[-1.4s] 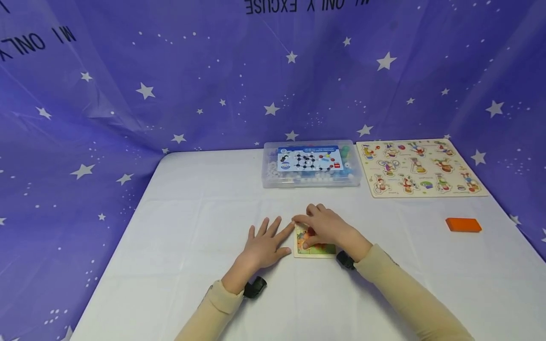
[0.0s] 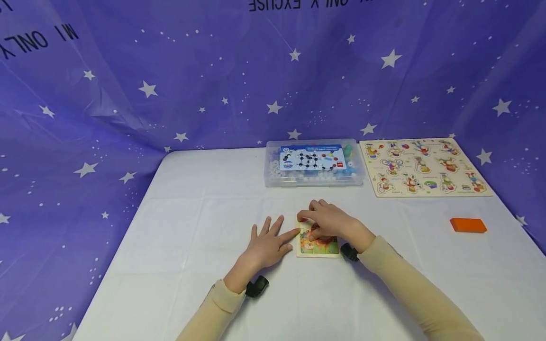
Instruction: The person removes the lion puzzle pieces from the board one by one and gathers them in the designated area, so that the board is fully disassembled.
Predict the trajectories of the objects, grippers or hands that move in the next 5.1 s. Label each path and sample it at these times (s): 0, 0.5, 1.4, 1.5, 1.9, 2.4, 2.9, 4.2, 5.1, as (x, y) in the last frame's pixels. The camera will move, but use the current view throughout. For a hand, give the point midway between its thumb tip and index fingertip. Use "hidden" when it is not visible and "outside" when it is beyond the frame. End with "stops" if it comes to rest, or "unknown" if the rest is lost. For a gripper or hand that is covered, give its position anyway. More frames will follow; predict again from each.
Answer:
pale puzzle piece with red logo: (305, 224) (305, 224) (306, 223) (306, 223) (305, 220) (307, 222) (350, 215) hidden hidden
right hand: (302, 231) (303, 230) (302, 231) (302, 231) (302, 231) (305, 222) (348, 209) (318, 220) (313, 228)

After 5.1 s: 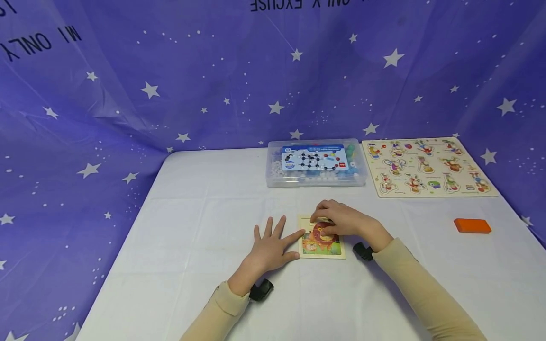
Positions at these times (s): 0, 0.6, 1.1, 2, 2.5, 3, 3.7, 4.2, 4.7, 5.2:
puzzle piece with top of mane: (320, 224) (318, 221) (317, 222) (371, 219) (372, 221) hidden hidden hidden hidden hidden
right hand: (315, 229) (314, 229) (314, 224) (371, 216) (372, 217) (340, 215) (331, 224) stops

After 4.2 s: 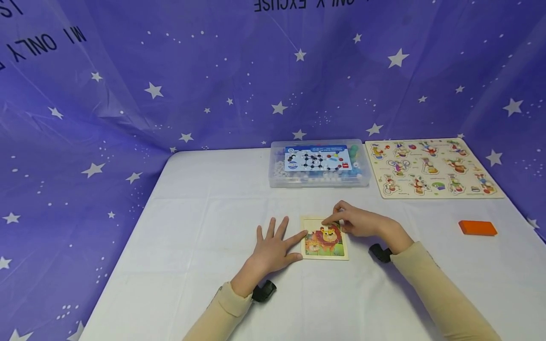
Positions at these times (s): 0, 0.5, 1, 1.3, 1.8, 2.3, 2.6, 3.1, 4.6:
dark green and red corner puzzle piece: (334, 224) (334, 224) (335, 223) (335, 222) (335, 222) (335, 222) (334, 221) (334, 219) (364, 212)
right hand: (332, 227) (334, 227) (334, 225) (335, 225) (331, 229) (332, 228) (333, 228) (333, 227) (361, 205)

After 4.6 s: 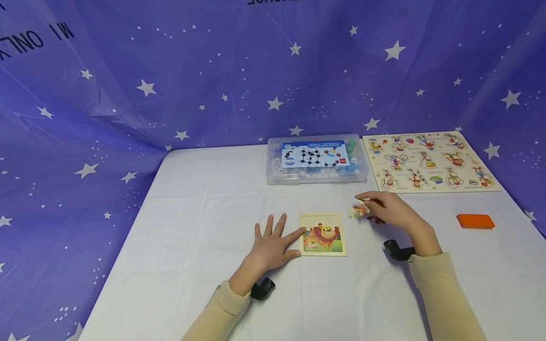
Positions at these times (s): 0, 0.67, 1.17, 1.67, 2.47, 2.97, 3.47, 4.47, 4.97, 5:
dark green and red corner puzzle piece: (362, 208) (392, 211) (399, 217) stops
right hand: (359, 201) (390, 206) (400, 212) unknown

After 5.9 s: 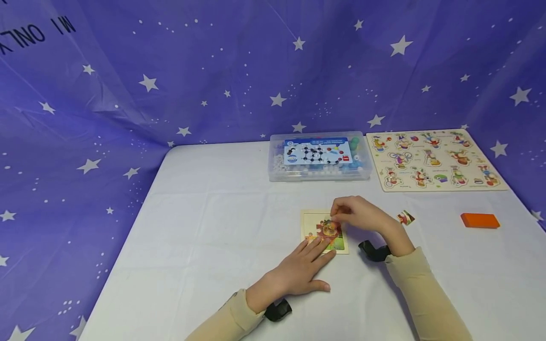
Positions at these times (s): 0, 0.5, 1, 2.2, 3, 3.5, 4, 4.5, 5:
green and orange puzzle piece: (329, 225) (358, 242) (358, 247) stops
red mane center puzzle piece: (322, 230) (322, 230) (322, 230) (324, 230) (325, 229) (326, 229) (324, 226) (335, 219) (365, 233)
right hand: (332, 222) (359, 237) (357, 241) (324, 229) (326, 226) (327, 225) (325, 222) (339, 214) (363, 226)

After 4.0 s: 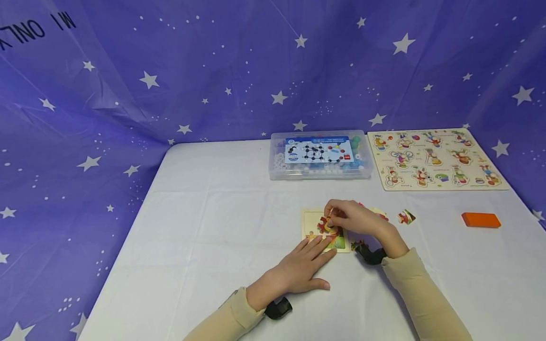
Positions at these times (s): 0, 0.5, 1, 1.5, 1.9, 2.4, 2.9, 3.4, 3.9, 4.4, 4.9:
red mane center puzzle piece: (325, 224) (336, 218) (366, 232) (372, 245) stops
lion face edge puzzle piece: (336, 229) (336, 229) (336, 229) (336, 229) (336, 229) (336, 229) (336, 229) (335, 229) (336, 229) (357, 227) (398, 239)
right hand: (326, 221) (340, 213) (364, 225) (368, 235) (343, 221) (337, 233) (338, 232) (339, 230) (341, 228) (361, 225) (402, 235)

